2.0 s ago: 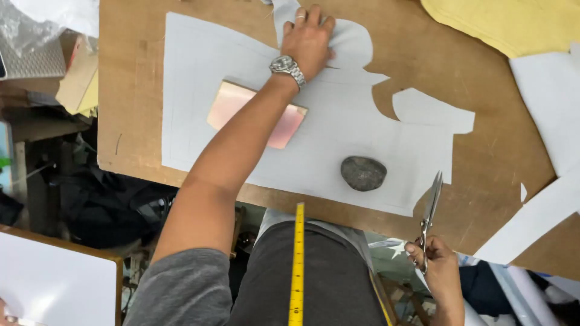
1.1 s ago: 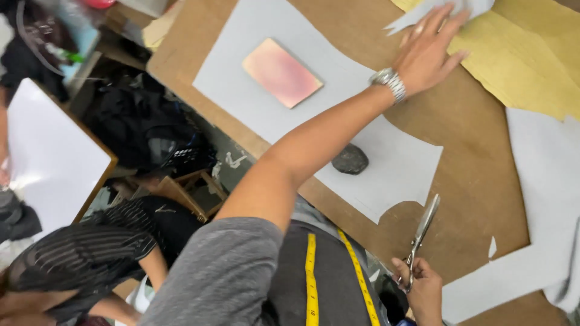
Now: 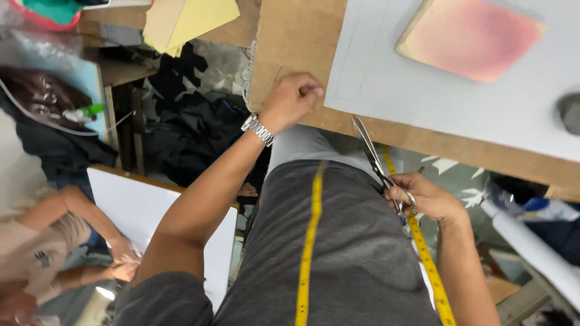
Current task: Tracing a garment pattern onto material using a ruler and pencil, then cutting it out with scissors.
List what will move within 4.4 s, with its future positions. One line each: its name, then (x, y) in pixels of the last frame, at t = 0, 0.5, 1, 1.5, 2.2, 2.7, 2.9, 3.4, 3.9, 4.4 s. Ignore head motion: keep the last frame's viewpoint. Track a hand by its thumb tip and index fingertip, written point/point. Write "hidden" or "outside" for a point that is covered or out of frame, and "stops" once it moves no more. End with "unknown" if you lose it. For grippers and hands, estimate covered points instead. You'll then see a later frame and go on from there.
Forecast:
metal tailor scissors: (381, 172) (336, 146) (329, 136) (330, 126) (340, 99) (347, 69) (353, 54) (364, 21) outside outside
narrow grey fabric strip: hidden hidden hidden hidden (336, 61) (339, 44) (342, 43) (347, 33) (350, 18) (345, 16)
left hand: (318, 89)/(320, 86) (333, 96)/(330, 98) (334, 95)/(330, 96) (331, 97)/(328, 98) (329, 101)/(328, 101) stops
right hand: (386, 190)/(390, 201) (327, 166)/(327, 172) (309, 157)/(316, 165) (307, 149)/(314, 160) (316, 119)/(323, 136) (323, 94)/(329, 111) (332, 74)/(334, 98) (339, 43)/(342, 76) (345, 6)/(348, 43) outside/(349, 11)

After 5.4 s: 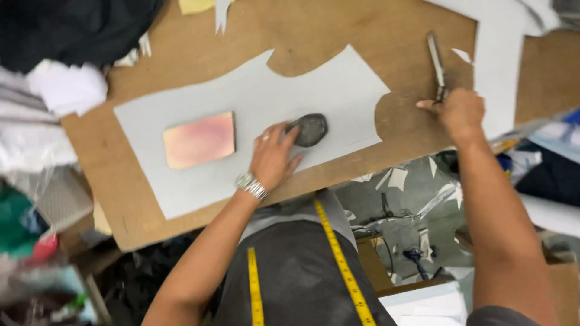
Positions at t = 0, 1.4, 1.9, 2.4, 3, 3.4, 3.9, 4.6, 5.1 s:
metal tailor scissors: (440, 80) (437, 63) stops
yellow-orange ruler: hidden hidden hidden (379, 8) (379, 8) (379, 8) (379, 8) (379, 8) outside
small grey fabric offcut: (222, 13) (222, 13) (222, 13) (253, 15) outside outside stops
large grey fabric remnant: (503, 36) (503, 36) (503, 36) (503, 36) outside (464, 5) (461, 2) (466, 4) outside
left hand: (300, 156)/(297, 129) (281, 120)/(264, 103) (289, 27)/(266, 6) (245, 50)/(216, 44) outside (400, 13)/outside (415, 48)/(423, 15) (471, 18)/(447, 17) outside
right hand: (415, 104)/(449, 112) outside outside (372, 4)/outside outside (425, 53)/(430, 44) outside outside unknown

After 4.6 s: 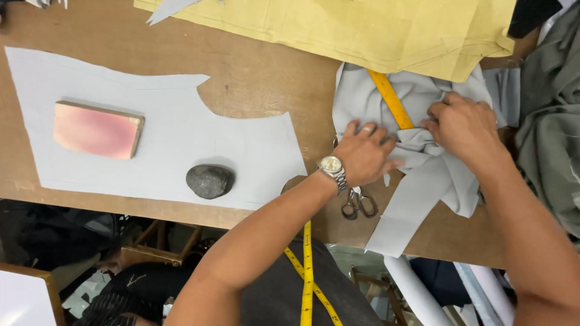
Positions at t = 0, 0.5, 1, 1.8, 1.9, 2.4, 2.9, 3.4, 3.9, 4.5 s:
yellow-orange ruler: (393, 102) (382, 98) (231, 86) (84, 80) (78, 81) (92, 74) (85, 69) (84, 67) (85, 65) (93, 72)
green pencil: hidden hidden hidden (150, 78) (144, 73) (52, 25) (48, 26) (48, 34) (49, 39) (60, 38)
large grey fabric remnant: (421, 131) (425, 110) (429, 89) stops
left hand: (402, 162)/(392, 141) (399, 102)/(402, 108) (233, 131)/(221, 115) (95, 106)/(52, 100) (87, 95)/(54, 84) (105, 68)/(60, 60) (97, 65)/(52, 61) (96, 65)/(51, 60) (100, 64)/(49, 58) (111, 74)/(61, 61)

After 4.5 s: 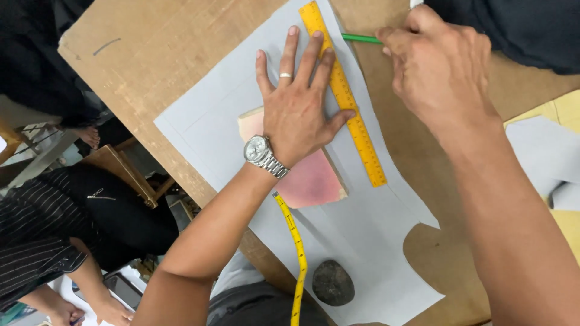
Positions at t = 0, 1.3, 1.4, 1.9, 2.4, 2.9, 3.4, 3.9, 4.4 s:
yellow-orange ruler: (343, 94) (351, 123) (353, 124) (364, 159) (364, 161) (374, 175) (389, 193) (407, 209) (404, 203)
green pencil: (364, 39) (385, 117) (394, 139) (392, 132) (403, 172) (403, 156) (405, 167) (415, 175) (450, 216)
left hand: (355, 114)/(331, 53) (363, 143)/(343, 83) (363, 143)/(343, 85) (373, 177)/(357, 123) (368, 168)/(353, 121) (375, 170)/(356, 130) (393, 191)/(365, 161) (415, 213)/(383, 186) (411, 206)/(381, 182)
right hand: (400, 47)/(379, 37) (420, 134)/(403, 129) (422, 153)/(407, 143) (421, 151)/(404, 133) (435, 191)/(412, 173) (428, 162)/(421, 168) (428, 171)/(430, 184) (450, 189)/(436, 186) (494, 225)/(472, 222)

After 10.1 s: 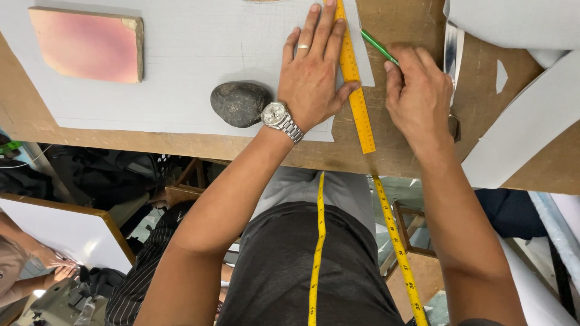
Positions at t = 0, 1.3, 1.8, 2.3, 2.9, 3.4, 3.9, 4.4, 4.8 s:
yellow-orange ruler: (352, 71) (354, 83) (347, 61) (355, 64) (361, 69) (275, 85) (269, 69) stops
green pencil: (381, 48) (381, 91) (363, 115) (386, 105) (400, 97) (334, 40) outside hidden hidden
dark grey stone: (239, 103) (239, 103) (239, 103) (248, 106) (217, 108) (207, 136) stops
left hand: (359, 87)/(342, 21) (360, 81)/(343, 19) (333, 95)/(310, 41) (268, 122)/(265, 81) (243, 117)/(225, 74) (279, 122)/(241, 84) (291, 67)/(231, 54) (290, 68)/(227, 48) (291, 69)/(230, 49)
right hand: (392, 62)/(389, 52) (395, 107)/(389, 91) (358, 128)/(374, 115) (370, 124)/(394, 107) (382, 112)/(393, 110) (353, 48)/(347, 38) outside outside outside/(268, 0)

